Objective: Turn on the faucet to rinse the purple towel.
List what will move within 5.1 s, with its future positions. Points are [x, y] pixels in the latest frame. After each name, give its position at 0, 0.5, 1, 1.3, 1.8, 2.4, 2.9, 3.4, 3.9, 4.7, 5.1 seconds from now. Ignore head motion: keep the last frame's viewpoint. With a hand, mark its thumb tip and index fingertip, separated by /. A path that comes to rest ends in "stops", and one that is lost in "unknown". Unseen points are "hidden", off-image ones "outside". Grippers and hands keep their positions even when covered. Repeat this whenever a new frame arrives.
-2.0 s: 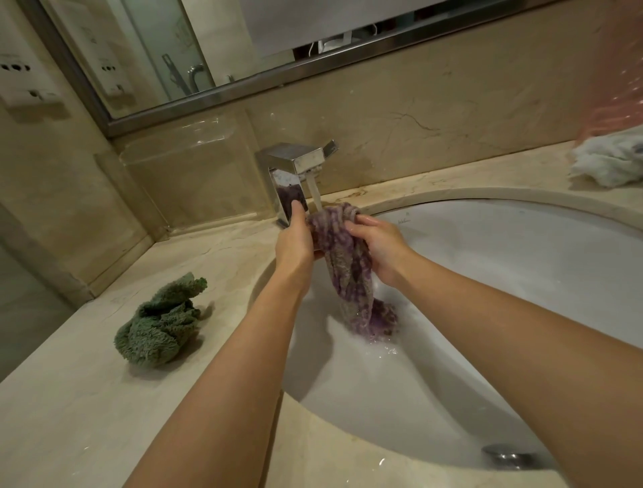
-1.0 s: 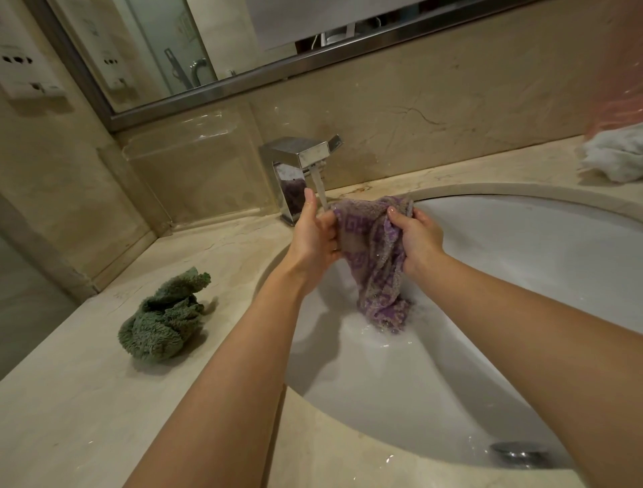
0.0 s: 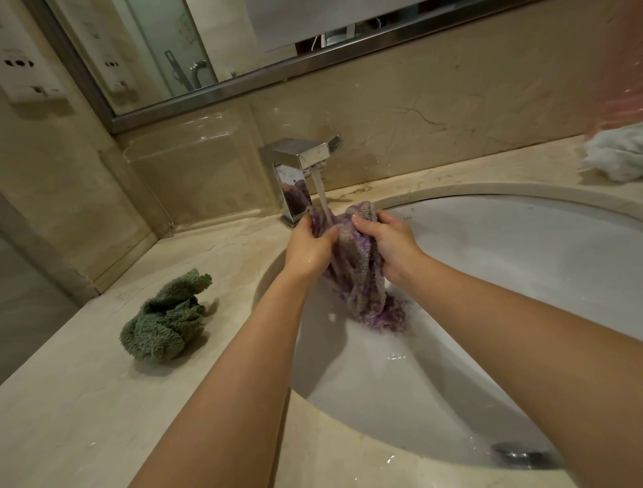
purple patterned towel: [356, 265] [351, 264] [334, 255] [348, 253] [338, 256] [343, 267] [318, 256] [320, 263] [315, 262] [350, 261] [331, 257]
left hand: [335, 225]/[329, 212] [347, 225]/[331, 214] [307, 207]/[297, 202] [309, 203]/[306, 196] [282, 203]/[264, 198] [323, 225]/[293, 203] [277, 209]/[242, 198] [279, 205]/[258, 208] [279, 200]/[258, 200] [328, 227]/[317, 214] [295, 213]/[338, 226]
right hand: [348, 221]/[350, 214] [344, 215]/[347, 212] [341, 228]/[354, 201] [363, 215]/[367, 197] [348, 219]/[347, 203] [353, 201]/[330, 219] [342, 228]/[332, 218] [335, 219]/[338, 211] [324, 239]/[322, 245] [340, 220]/[326, 235] [340, 198]/[321, 224]

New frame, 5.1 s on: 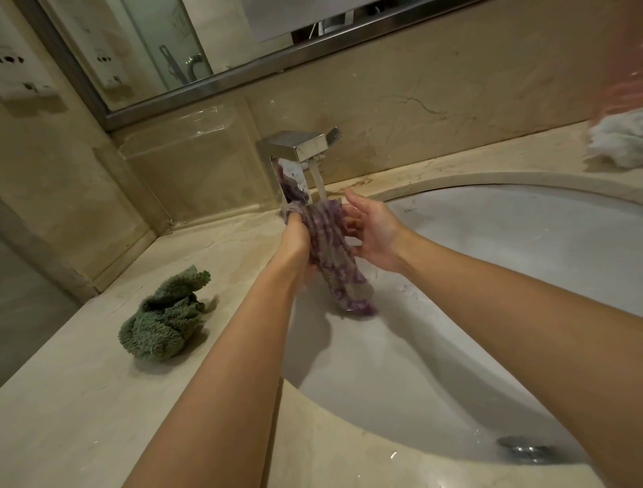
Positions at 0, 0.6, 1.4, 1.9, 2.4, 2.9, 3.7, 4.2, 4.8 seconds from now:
purple patterned towel: [332, 252] [320, 253] [315, 257] [329, 252] [328, 252] [343, 248] [347, 256] [356, 245] [359, 245]
left hand: [294, 207]/[338, 219] [273, 196]/[315, 206] [260, 201]/[268, 215] [275, 194]/[285, 210] [287, 188]/[298, 202] [299, 190]/[315, 206] [310, 210]/[320, 209] [306, 195]/[328, 209] [325, 219]/[328, 223]
right hand: [340, 190]/[320, 218] [323, 208]/[313, 212] [332, 212]/[325, 222] [340, 195]/[330, 194] [323, 214]/[340, 198] [366, 177]/[344, 194] [330, 210]/[372, 190] [354, 193]/[393, 183] [365, 189]/[400, 184]

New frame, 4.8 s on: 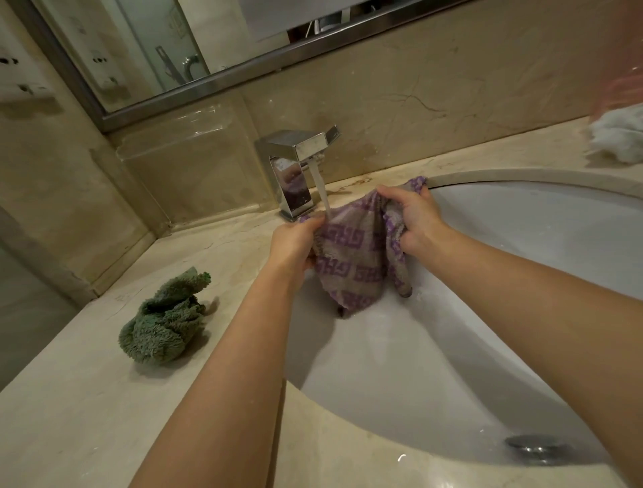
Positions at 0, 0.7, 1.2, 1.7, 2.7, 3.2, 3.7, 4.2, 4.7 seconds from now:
purple patterned towel: [360, 244] [366, 237] [368, 232] [359, 225] [325, 225] [325, 254] [339, 259] [310, 246] [322, 246]
left hand: [325, 218]/[328, 223] [299, 203]/[330, 220] [302, 187]/[331, 197] [315, 223]/[311, 190] [260, 185]/[274, 180] [234, 209]/[253, 202] [349, 224]/[344, 222] [290, 208]/[286, 205] [298, 206]/[299, 207]
right hand: [366, 188]/[400, 183] [384, 181]/[411, 173] [383, 178]/[413, 171] [371, 183]/[402, 171] [354, 208]/[344, 167] [343, 195]/[340, 186] [348, 193]/[343, 192] [323, 209]/[310, 223] [317, 210]/[313, 216]

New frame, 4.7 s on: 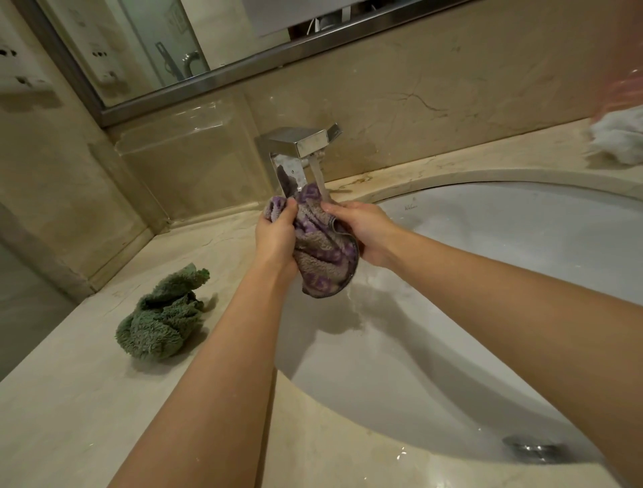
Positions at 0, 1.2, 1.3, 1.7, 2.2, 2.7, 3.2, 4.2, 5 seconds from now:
purple patterned towel: [321, 244] [323, 230] [326, 232] [354, 224] [327, 218] [334, 241] [352, 235] [335, 227] [337, 224]
left hand: [298, 203]/[299, 205] [301, 205]/[320, 218] [302, 205]/[323, 217] [337, 254]/[337, 271] [361, 247]/[349, 230] [329, 225]/[329, 210] [349, 208]/[313, 213] [301, 196]/[320, 207] [345, 182]/[302, 194]
right hand: [317, 208]/[313, 214] [340, 194]/[333, 204] [333, 194]/[326, 203] [343, 184]/[368, 184] [322, 195]/[323, 164] [352, 234]/[346, 247] [359, 217]/[344, 230] [336, 186]/[334, 204] [324, 190]/[335, 200]

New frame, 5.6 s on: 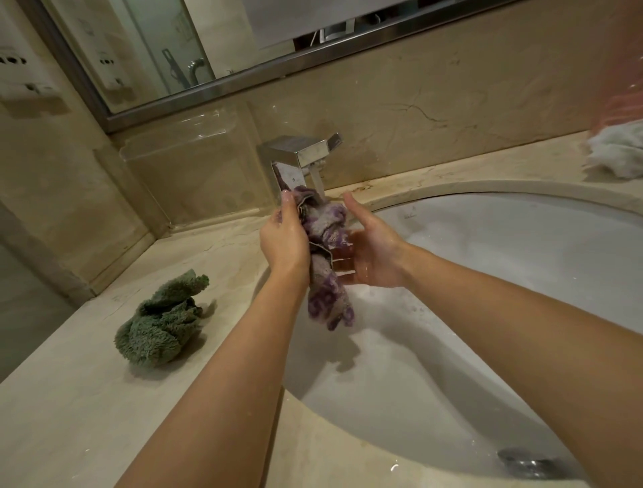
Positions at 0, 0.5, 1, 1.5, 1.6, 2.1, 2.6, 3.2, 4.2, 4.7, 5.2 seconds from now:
purple patterned towel: [325, 252] [353, 244] [332, 252] [322, 248] [327, 248] [334, 265] [360, 262] [330, 241] [330, 234] [325, 236] [302, 222]
left hand: [286, 190]/[308, 210] [333, 219]/[338, 229] [295, 204]/[309, 199] [289, 192]/[306, 188] [293, 191]/[311, 190] [268, 196]/[284, 205] [349, 262]/[335, 280] [252, 212]/[268, 209] [288, 210]/[319, 224] [325, 223]/[357, 230] unknown
right hand: [335, 200]/[315, 243] [349, 190]/[339, 209] [321, 225]/[334, 202] [334, 189]/[335, 223] [316, 192]/[315, 219] [369, 180]/[352, 196] [397, 177]/[383, 177] [388, 183]/[378, 194] [355, 200]/[355, 199] [318, 182]/[311, 200] [278, 215]/[291, 223]

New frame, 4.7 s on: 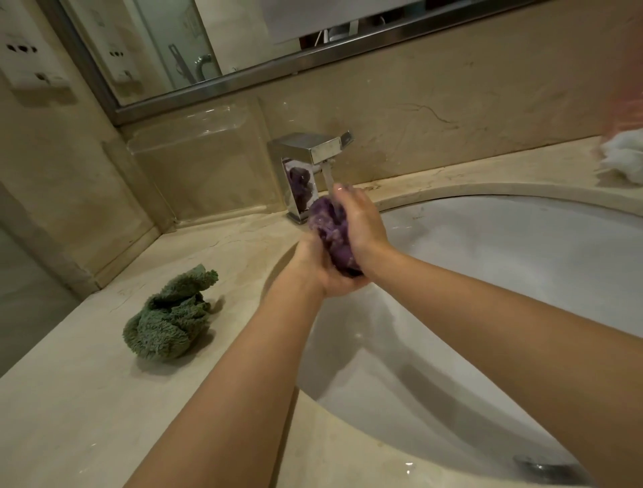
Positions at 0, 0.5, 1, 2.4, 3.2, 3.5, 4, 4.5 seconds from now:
purple patterned towel: [334, 234] [312, 219] [331, 245] [358, 237] [449, 296] [439, 292] hidden hidden
right hand: [329, 179]/[321, 197] [288, 212]/[300, 220] [324, 205]/[314, 218] [365, 160]/[348, 139] [440, 316]/[416, 305] [435, 332]/[428, 314] [437, 181]/[438, 174] [465, 196]/[461, 185]

